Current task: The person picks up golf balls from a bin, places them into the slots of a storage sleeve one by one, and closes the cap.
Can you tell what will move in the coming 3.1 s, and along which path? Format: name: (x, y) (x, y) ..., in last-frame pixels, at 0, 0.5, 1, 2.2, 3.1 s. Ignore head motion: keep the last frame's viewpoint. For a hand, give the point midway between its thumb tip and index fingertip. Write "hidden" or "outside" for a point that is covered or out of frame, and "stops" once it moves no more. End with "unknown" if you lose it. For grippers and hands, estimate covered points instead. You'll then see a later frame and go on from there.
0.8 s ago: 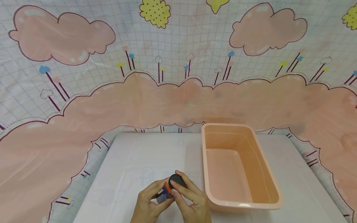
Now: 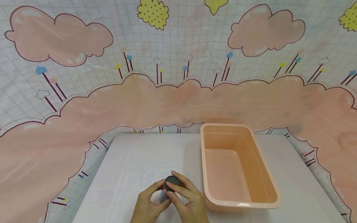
blue and orange golf ball sleeve: (167, 193) (171, 183) (170, 175) (172, 169) (172, 172)
round black cap: (172, 183) (174, 173) (169, 165) (170, 160) (171, 161)
left hand: (168, 188) (171, 180) (169, 172) (170, 165) (163, 166)
right hand: (165, 188) (169, 186) (172, 199) (176, 205) (181, 203)

